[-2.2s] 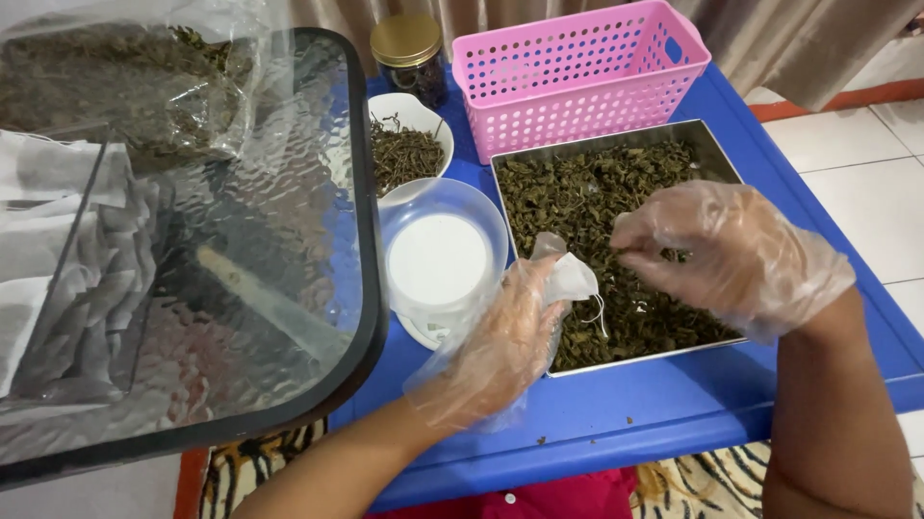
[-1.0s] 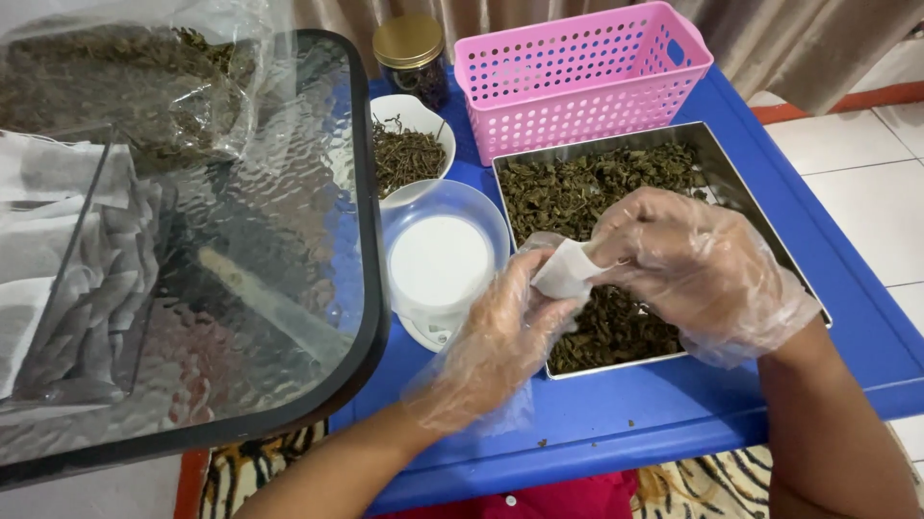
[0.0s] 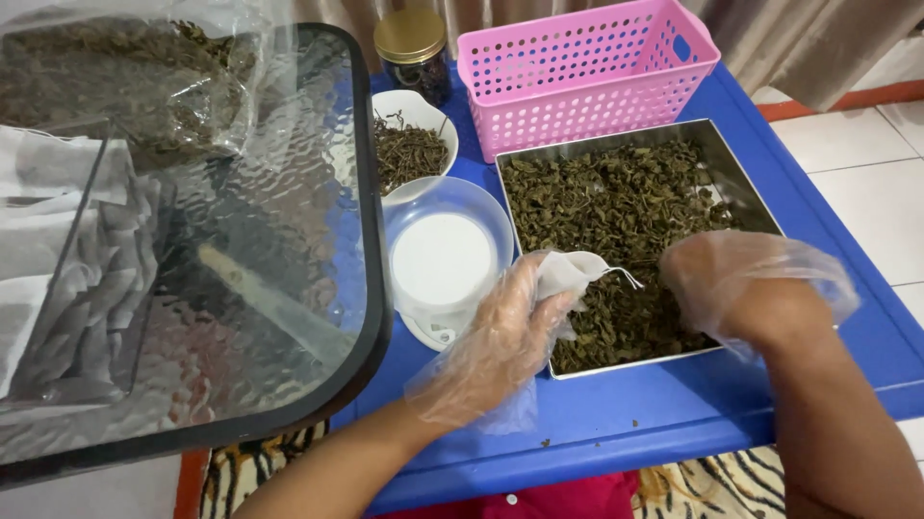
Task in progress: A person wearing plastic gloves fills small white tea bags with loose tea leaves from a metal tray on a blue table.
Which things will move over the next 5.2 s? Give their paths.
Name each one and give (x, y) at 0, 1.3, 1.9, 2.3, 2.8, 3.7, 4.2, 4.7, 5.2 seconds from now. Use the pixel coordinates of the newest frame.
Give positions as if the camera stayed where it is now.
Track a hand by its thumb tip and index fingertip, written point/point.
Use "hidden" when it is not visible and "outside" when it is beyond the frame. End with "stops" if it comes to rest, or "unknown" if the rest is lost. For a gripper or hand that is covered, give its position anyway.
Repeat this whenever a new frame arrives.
left hand: (567, 294)/(563, 254) (560, 314)/(571, 267) (570, 305)/(571, 264) (570, 301)/(573, 263) (580, 300)/(581, 265) (571, 298)/(555, 251) (567, 303)/(564, 264) (569, 300)/(567, 270) (566, 295)/(571, 261)
right hand: (703, 306)/(707, 307) (614, 278)/(605, 266) (619, 275)/(602, 261) (681, 255)/(623, 246) (593, 285)/(585, 263) (620, 293)/(604, 293) (630, 270)/(611, 259) (584, 289)/(591, 276) (590, 300)/(583, 250)

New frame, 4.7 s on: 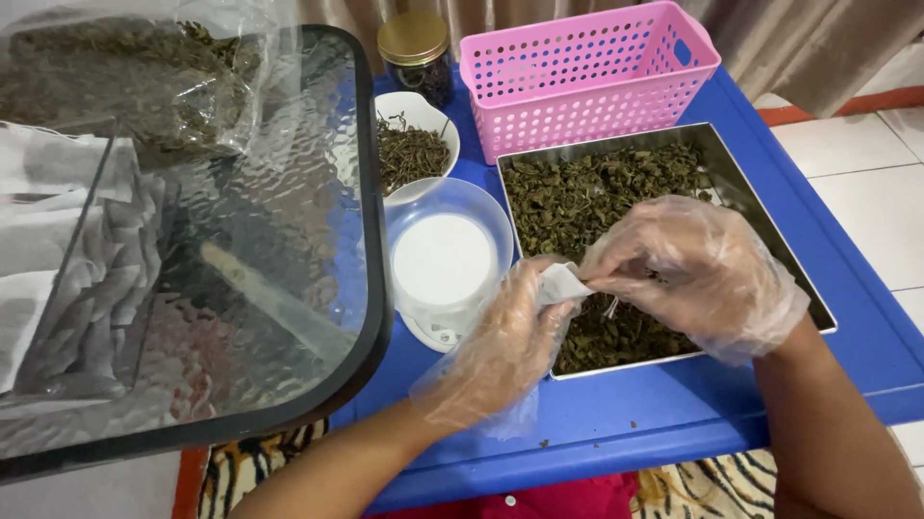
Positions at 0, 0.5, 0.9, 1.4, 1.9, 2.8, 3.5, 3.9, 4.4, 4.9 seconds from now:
white drawstring tea bag: (562, 285) (559, 277) (571, 266) (560, 276) (569, 276) (559, 276) (543, 257) (547, 264) (580, 291) (582, 290)
pinch of dried tea leaves: hidden hidden hidden hidden hidden hidden hidden hidden (635, 276) (615, 281)
left hand: (569, 302)/(567, 272) (566, 296)/(571, 263) (576, 293)/(573, 253) (573, 294)/(574, 258) (568, 289)/(580, 267) (565, 286)/(584, 254) (551, 279)/(534, 238) (555, 297)/(546, 265) (567, 314)/(572, 270) (550, 328)/(568, 268)
right hand: (584, 290)/(591, 278) (590, 301)/(583, 251) (614, 260)/(606, 241) (593, 264)/(590, 271) (594, 293)/(597, 267) (573, 279)/(571, 267) (586, 295)/(593, 318) (609, 281)/(608, 273) (636, 279)/(628, 273) (621, 291)/(611, 277)

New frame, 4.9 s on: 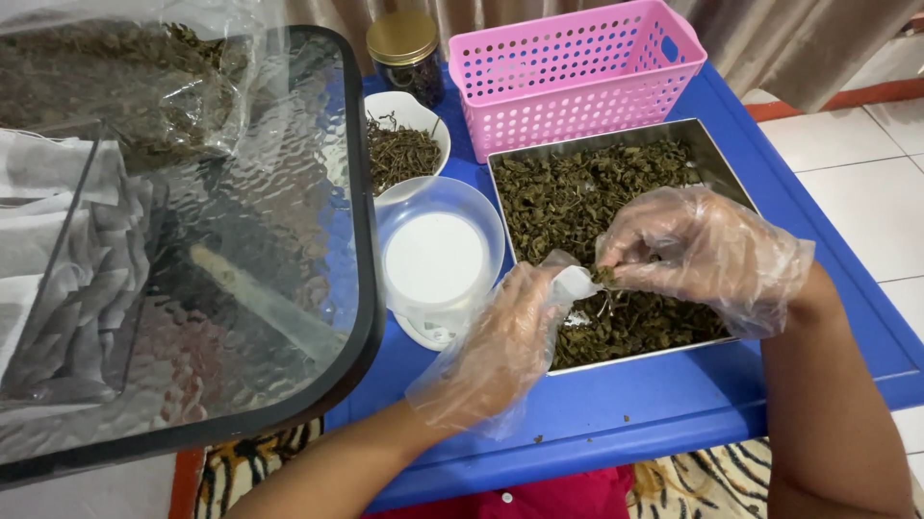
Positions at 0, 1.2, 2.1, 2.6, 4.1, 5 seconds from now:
white drawstring tea bag: (573, 285) (558, 269) (547, 270) (569, 294) (566, 269) (566, 281)
pinch of dried tea leaves: (605, 275) (564, 261) hidden hidden hidden hidden
left hand: (542, 324)/(559, 264) (558, 289)/(567, 261) (547, 289)/(555, 258) (544, 277)/(550, 280) (568, 291)/(569, 259) (573, 290)/(567, 261)
right hand: (611, 285)/(601, 272) (589, 258)/(584, 235) (567, 289)/(562, 222) (581, 280)/(569, 264) (615, 253)/(580, 252) (585, 279)/(579, 225)

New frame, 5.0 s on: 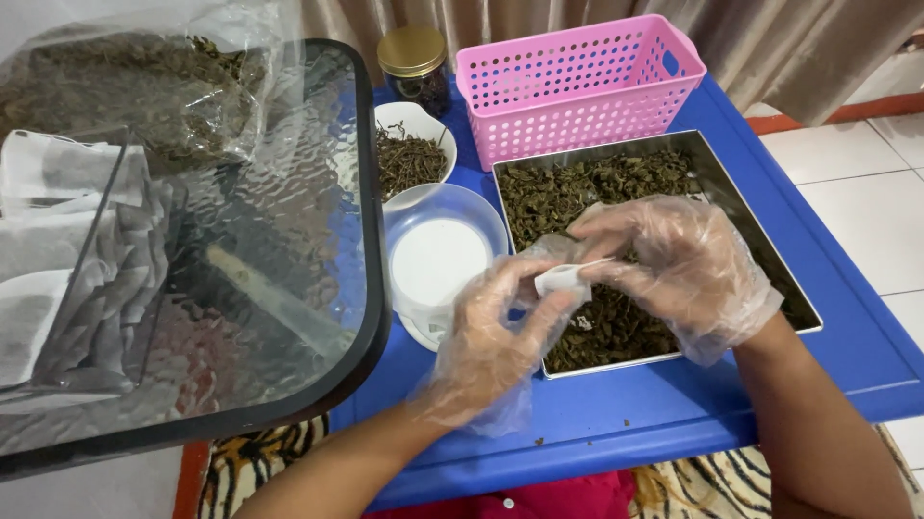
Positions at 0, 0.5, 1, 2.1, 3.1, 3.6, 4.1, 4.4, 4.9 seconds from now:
white drawstring tea bag: (562, 284) (559, 305) (564, 308) (415, 256) (415, 256) (415, 256) (415, 256) (442, 257) (419, 246)
left hand: (570, 294)/(566, 267) (551, 290)/(550, 294) (550, 295)/(558, 291) (259, 276)/(300, 256) (260, 272)/(302, 246) (261, 274)/(298, 249) (276, 274)/(325, 239) (279, 276)/(325, 243) (304, 276)/(343, 243)
right hand: (582, 284)/(576, 231) (564, 294)/(563, 250) (579, 286)/(569, 275) (449, 220)/(462, 226) (607, 131)/(597, 119) (598, 140)/(593, 129) (504, 227)/(443, 215) (446, 212)/(438, 241) (486, 214)/(477, 214)

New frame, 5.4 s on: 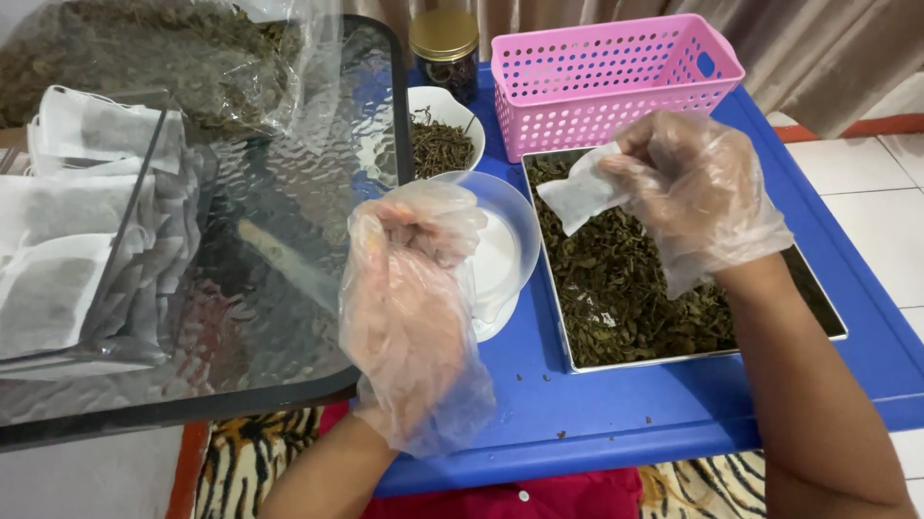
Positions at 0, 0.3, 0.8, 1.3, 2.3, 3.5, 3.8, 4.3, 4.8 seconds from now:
white drawstring tea bag: (580, 192) (577, 192) (573, 193) (503, 234) (484, 250) (484, 250) (484, 249) (529, 242) (546, 246)
left hand: (364, 232)/(418, 221) (364, 230)/(419, 221) (364, 230)/(416, 222) (359, 235)/(407, 221) (360, 254)/(401, 229) (361, 250)/(399, 226) (362, 250)/(406, 224) (542, 245)/(522, 200) (518, 238)/(524, 241)
right hand: (606, 157)/(621, 175) (600, 160)/(615, 166) (603, 161)/(606, 160) (529, 189)/(527, 183) (617, 137)/(602, 112) (497, 244)/(510, 253) (499, 238)/(485, 231) (549, 220)/(548, 220) (531, 258)/(539, 230)

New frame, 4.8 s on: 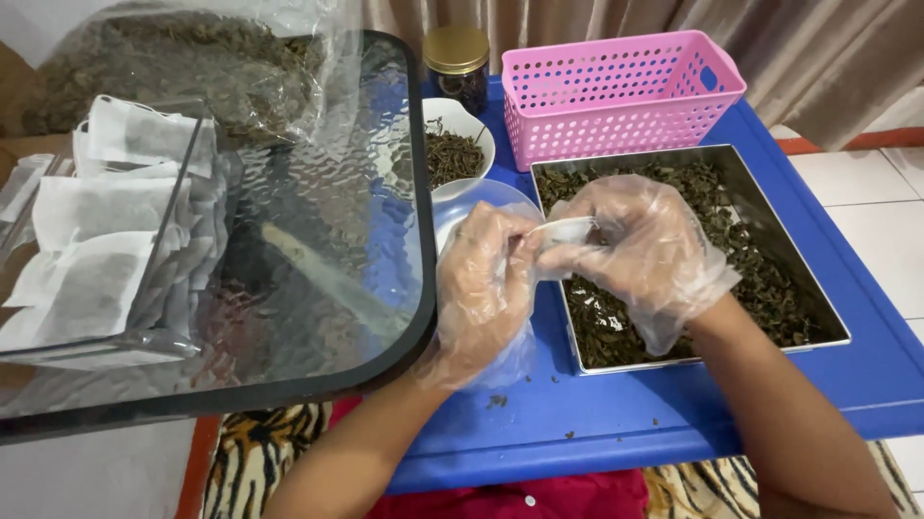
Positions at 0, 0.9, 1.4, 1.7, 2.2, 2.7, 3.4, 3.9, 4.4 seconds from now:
white drawstring tea bag: (563, 234) (558, 245) (548, 236) (540, 221) (321, 172) (98, 179) (110, 180) stops
left hand: (532, 233)/(537, 237) (534, 228)/(534, 237) (522, 227)/(519, 234) (506, 230)/(506, 224) (526, 260)/(536, 244) (508, 265)/(512, 258) (529, 219)/(521, 201) (510, 216)/(496, 178) (517, 209)/(504, 177)
right hand: (543, 254)/(551, 228) (600, 198)/(599, 192) (559, 268)/(547, 235) (571, 225)/(579, 221) (385, 190)/(376, 180) (190, 148)/(106, 110) (402, 50)/(301, 37) (574, 100)/(595, 108) (568, 111)/(592, 86)

